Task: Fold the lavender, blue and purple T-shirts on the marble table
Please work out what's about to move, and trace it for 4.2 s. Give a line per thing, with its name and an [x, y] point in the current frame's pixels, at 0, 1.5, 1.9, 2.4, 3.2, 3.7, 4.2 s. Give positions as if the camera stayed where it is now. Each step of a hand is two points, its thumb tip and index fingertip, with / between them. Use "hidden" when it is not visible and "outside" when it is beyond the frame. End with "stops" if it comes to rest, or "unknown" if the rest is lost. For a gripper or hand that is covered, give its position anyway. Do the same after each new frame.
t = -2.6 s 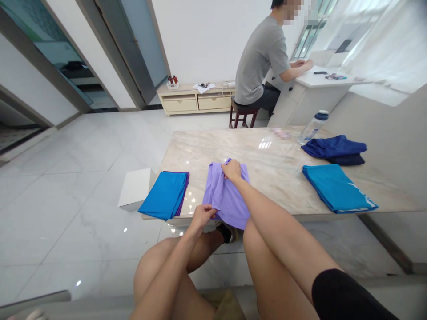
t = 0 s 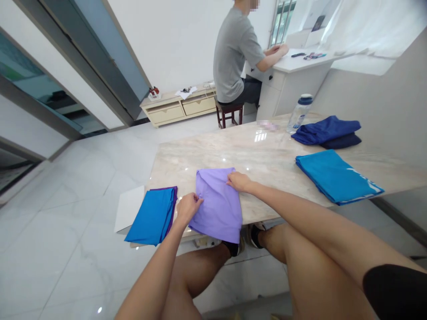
lavender T-shirt: [218, 204] [222, 205] [220, 204] [219, 203] [217, 181] [227, 196] [224, 187]
left hand: [201, 199]/[197, 201] [197, 213]/[197, 210] [190, 219]/[186, 217] [206, 182]/[203, 186] [199, 174]/[191, 175] [190, 176]/[181, 178] [182, 181]/[178, 181]
right hand: [227, 183]/[228, 182] [213, 166]/[215, 167] [219, 158]/[218, 158] [234, 193]/[240, 195] [239, 162]/[250, 172] [265, 152]/[267, 160] [267, 163]/[263, 157]

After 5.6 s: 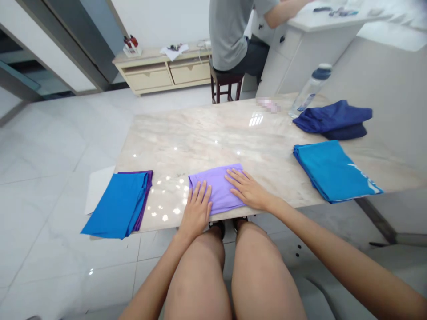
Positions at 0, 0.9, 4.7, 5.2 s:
lavender T-shirt: [218, 188] [237, 183] [342, 168] [342, 168]
left hand: [210, 202]/[213, 186] [181, 204]/[184, 191] unknown
right hand: [230, 189]/[222, 179] [251, 172]/[256, 169] outside unknown

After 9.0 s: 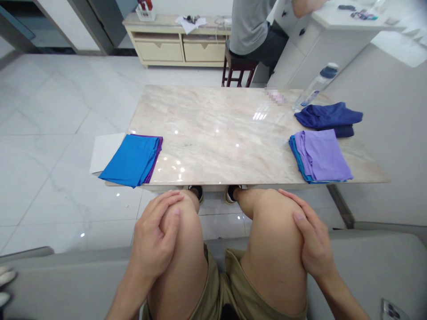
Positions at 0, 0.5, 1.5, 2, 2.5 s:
left hand: [176, 209]/[183, 199] [176, 209]/[183, 199] [175, 208]/[183, 199] [145, 180]/[150, 180] [136, 165]/[137, 164]

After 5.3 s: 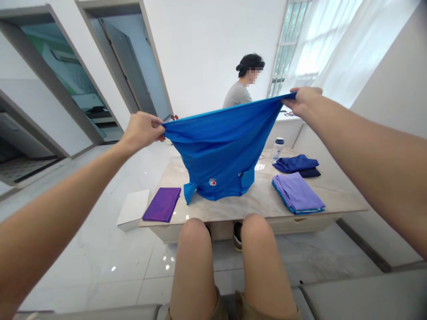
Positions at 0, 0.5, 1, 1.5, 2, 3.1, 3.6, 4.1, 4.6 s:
blue T-shirt with chest logos: [220, 149] [235, 177] [195, 199] [195, 198] [197, 197] [216, 175] [217, 173] [224, 187] [225, 187]
left hand: [169, 130]/[168, 132] [211, 198]/[207, 204] [170, 245]/[171, 245] [204, 190]/[206, 192] [225, 179]/[228, 177] [187, 120]/[187, 127] [180, 115]/[173, 135] unknown

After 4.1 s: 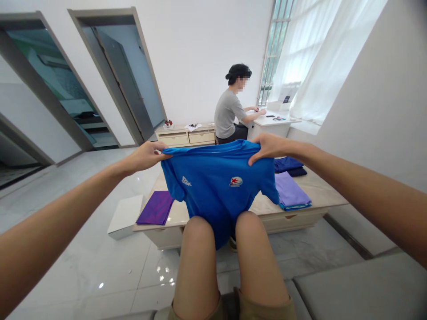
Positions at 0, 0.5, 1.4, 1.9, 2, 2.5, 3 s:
blue T-shirt with chest logos: [217, 185] [218, 186] [218, 180] [217, 199] [218, 197] stops
right hand: [246, 161]/[256, 155] [265, 141]/[259, 140] [278, 126]/[281, 124] [263, 170]/[267, 170] [259, 169]/[264, 168] [234, 153]/[244, 155] [237, 185]/[237, 181]

